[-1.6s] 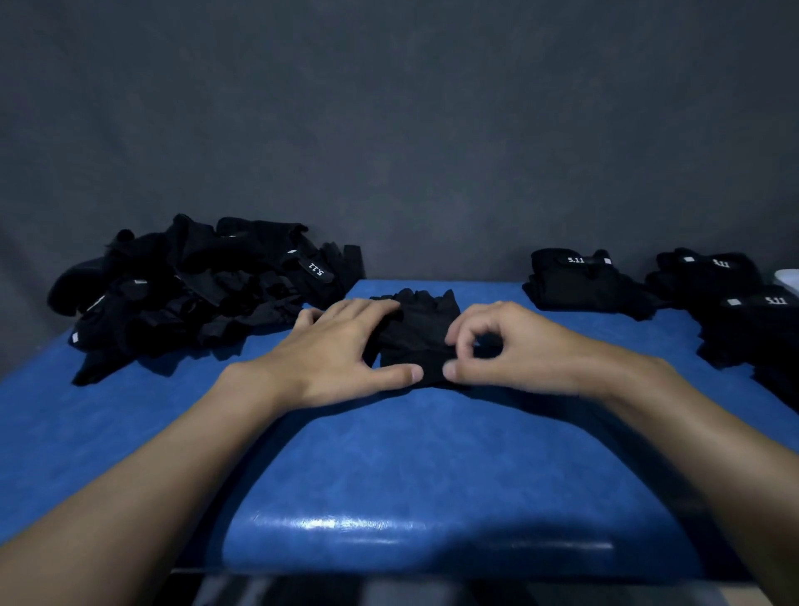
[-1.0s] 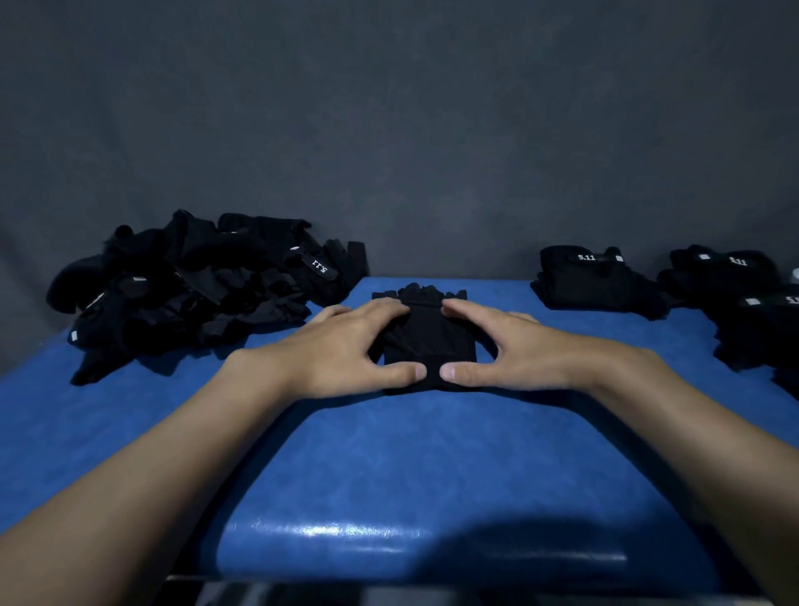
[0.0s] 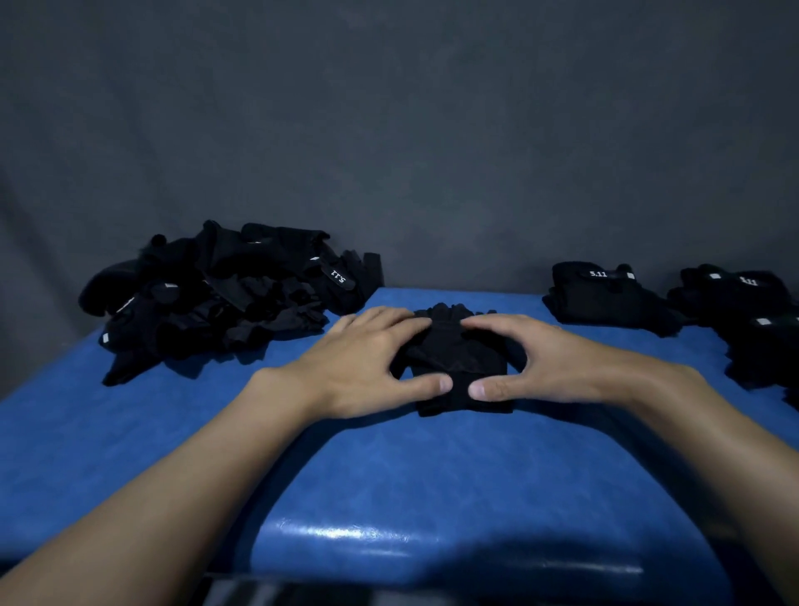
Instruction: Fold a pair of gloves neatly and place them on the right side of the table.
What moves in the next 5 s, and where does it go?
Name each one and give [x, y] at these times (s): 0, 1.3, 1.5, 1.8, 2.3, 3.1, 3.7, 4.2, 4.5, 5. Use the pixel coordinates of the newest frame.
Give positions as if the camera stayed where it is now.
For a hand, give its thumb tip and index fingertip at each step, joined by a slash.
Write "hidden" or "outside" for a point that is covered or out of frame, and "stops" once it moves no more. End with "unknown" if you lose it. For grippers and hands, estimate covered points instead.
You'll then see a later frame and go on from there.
black fingerless glove: [459, 357] [491, 357] [498, 362] stops
black fingerless glove with 5.11 strap: [351, 279] [385, 307] [381, 312] [382, 315] [383, 326] [416, 281] [484, 293] [504, 340] stops
left hand: [448, 376]/[431, 315] [389, 292]/[398, 267] [370, 297]/[366, 274] [389, 334]/[374, 314] [368, 323]/[357, 288] [397, 285]/[398, 214] [461, 291]/[457, 230] [478, 326]/[471, 286] [440, 309]/[452, 286] [436, 314]/[436, 313]
right hand: [468, 391]/[456, 319] [488, 354]/[512, 354] [482, 349]/[501, 340] [484, 373]/[474, 337] [462, 359]/[455, 327] [445, 309]/[447, 278] [507, 310]/[509, 259] [520, 350]/[528, 325] [515, 350]/[521, 333] [517, 351]/[519, 320]

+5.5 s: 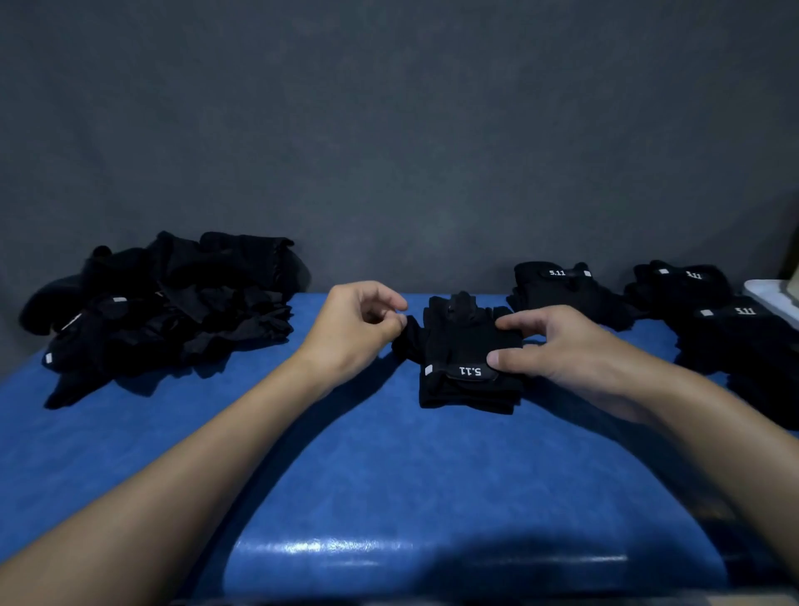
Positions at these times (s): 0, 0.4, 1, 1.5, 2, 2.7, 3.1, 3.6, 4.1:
black fingerless glove: [468, 397] [468, 397] [457, 398] [465, 401] [466, 400] [469, 399] [470, 398] [467, 395] [473, 368]
left hand: [400, 315]/[404, 312] [390, 313]/[400, 314] [454, 366]/[448, 323] [458, 343]/[463, 314] [460, 355]/[457, 316] [458, 375]/[468, 341] [446, 408]/[458, 351] [441, 410]/[458, 359] [445, 382]/[464, 342]
right hand: [484, 359]/[490, 341] [480, 360]/[480, 323] [467, 395]/[473, 329] [477, 374]/[474, 322] [475, 380]/[473, 322] [485, 393]/[471, 332] [492, 410]/[475, 368] [493, 385]/[482, 374] [508, 347]/[513, 372]

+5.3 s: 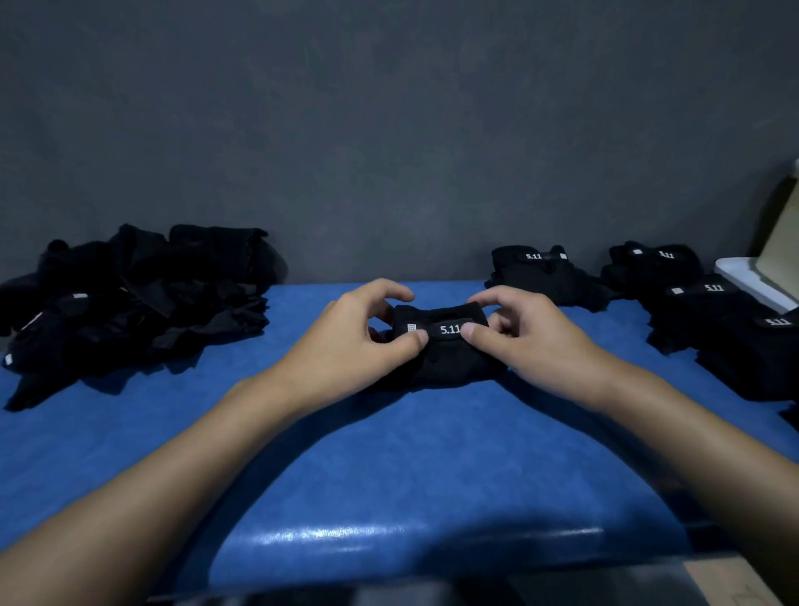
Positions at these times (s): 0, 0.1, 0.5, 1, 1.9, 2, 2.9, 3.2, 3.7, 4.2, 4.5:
black fingerless glove: [443, 359] [443, 358] [443, 358] [445, 357] [562, 338] [567, 336] [572, 330] [577, 327] [556, 324] [590, 324] [590, 324]
black fingerless glove with 5.11 strap: [443, 341] [443, 340] [441, 342] [445, 343] [563, 328] [568, 326] [572, 320] [577, 316] [562, 311] [588, 313] [588, 313]
left hand: [423, 328]/[416, 297] [421, 330]/[414, 296] [419, 333]/[417, 307] [430, 363]/[413, 337] [565, 346]/[550, 314] [571, 343]/[552, 310] [575, 331]/[550, 303] [577, 317]/[554, 290] [555, 301]/[536, 278] [252, 304]/[246, 293] [151, 294]/[141, 264]
right hand: [461, 323]/[461, 308] [461, 323]/[461, 304] [459, 360]/[448, 327] [455, 367]/[441, 318] [592, 348]/[583, 299] [595, 344]/[589, 296] [597, 335]/[595, 289] [606, 333]/[610, 284] [587, 318]/[587, 278] [364, 341]/[361, 313] [238, 346]/[240, 325]

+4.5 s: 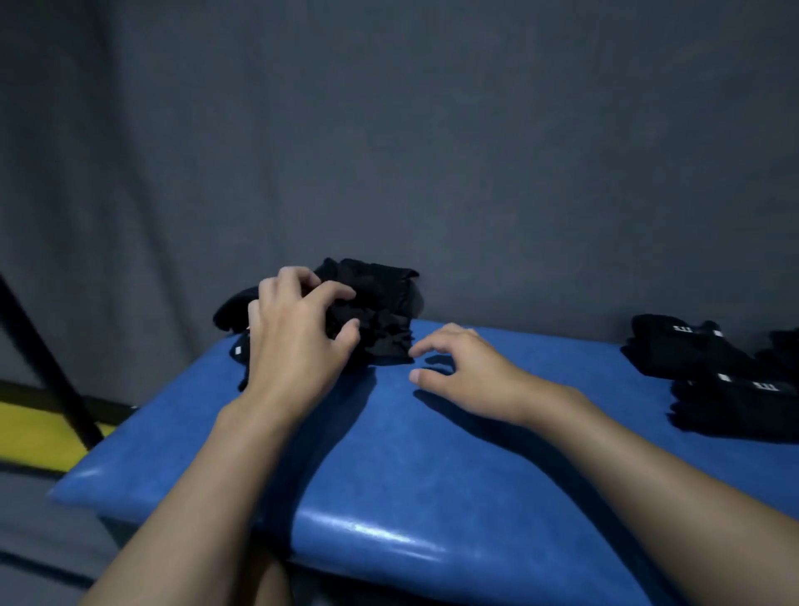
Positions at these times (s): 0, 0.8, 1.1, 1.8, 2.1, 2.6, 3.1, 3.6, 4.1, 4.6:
black fingerless glove: [385, 350] [449, 366] [504, 373] [532, 382] [547, 394] [547, 400] [561, 408] [579, 422] [562, 419] [560, 416]
left hand: [352, 317]/[348, 293] [417, 342]/[402, 312] [425, 351]/[402, 322] [526, 417]/[506, 385] [512, 404]/[525, 374] [530, 419]/[518, 409] [536, 413]/[529, 391] [561, 406]/[533, 402] [561, 441]/[530, 373] [555, 428]/[526, 374]
right hand: [406, 370]/[404, 352] [482, 369]/[468, 348] [556, 381]/[547, 381] [550, 354]/[558, 375] [572, 378]/[562, 347] [566, 408]/[568, 385] [592, 437]/[588, 436] [609, 436]/[607, 427] [573, 454]/[554, 372] [558, 417]/[548, 366]

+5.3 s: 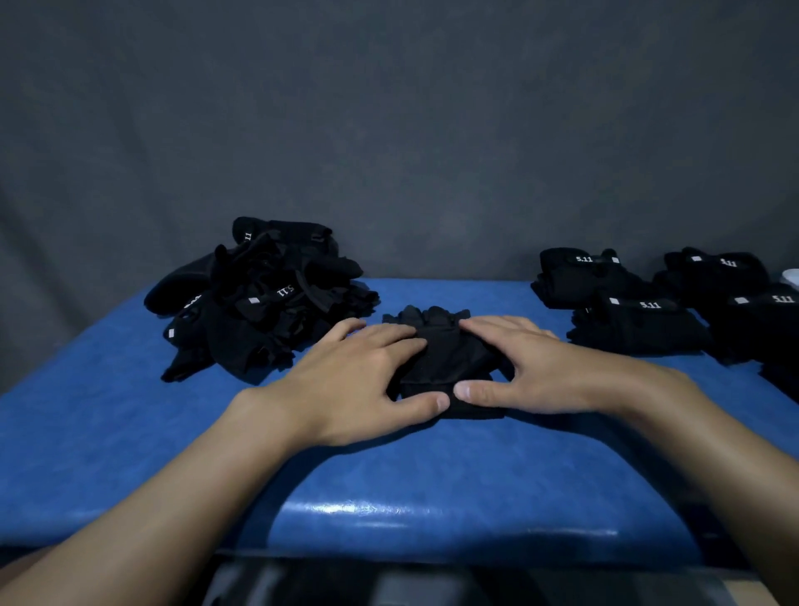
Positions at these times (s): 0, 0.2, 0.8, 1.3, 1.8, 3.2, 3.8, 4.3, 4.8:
black fingerless glove: [443, 360] [446, 357] [454, 384] stops
black fingerless glove with 5.11 strap: hidden hidden [320, 262] [320, 262] [325, 271] [395, 291] [423, 297] [437, 311] [440, 290]
left hand: [447, 395]/[431, 330] [444, 389]/[434, 331] [315, 305]/[311, 269] [298, 316]/[289, 250] [297, 297]/[290, 248] [346, 283]/[361, 286] [387, 322]/[393, 302] [405, 296]/[418, 288] [406, 271]/[410, 251]
right hand: [455, 389]/[453, 316] [455, 380]/[458, 314] [358, 330]/[349, 298] [298, 327]/[290, 293] [348, 281]/[331, 257] [444, 279]/[420, 263] [458, 295]/[452, 264] [460, 325]/[446, 302] [480, 297]/[469, 264]

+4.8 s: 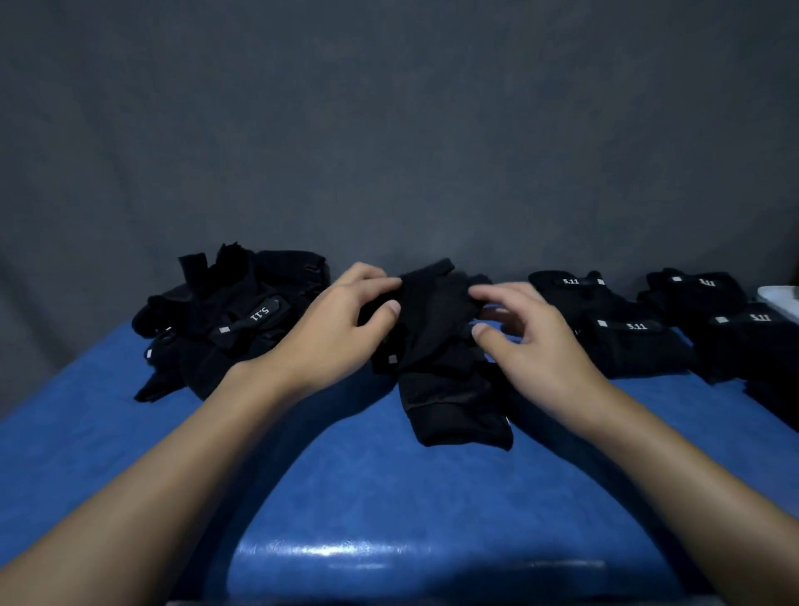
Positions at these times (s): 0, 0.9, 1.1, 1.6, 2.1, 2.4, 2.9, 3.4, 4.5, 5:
black fingerless glove: [454, 402] [454, 402] [454, 402] [454, 402] [454, 402] [454, 402] [454, 402] [467, 431] [445, 422] [442, 420]
black fingerless glove with 5.11 strap: [432, 315] [449, 354] [450, 356] [453, 344] [455, 367] [457, 370] [452, 371] [455, 368] [452, 355] [457, 358]
left hand: [399, 299]/[402, 278] [398, 332]/[413, 352] [405, 331]/[415, 343] [406, 332]/[415, 319] [427, 370]/[413, 351] [433, 378]/[425, 347] [431, 381]/[424, 351] [434, 388]/[418, 351] [468, 442]/[478, 357] [460, 438]/[470, 364]
right hand: [472, 323]/[461, 292] [476, 334]/[474, 300] [485, 329]/[486, 302] [496, 328]/[488, 304] [496, 338]/[492, 321] [506, 339]/[501, 315] [479, 357]/[467, 339] [485, 368]/[461, 334] [496, 396]/[479, 354] [506, 385]/[501, 339]

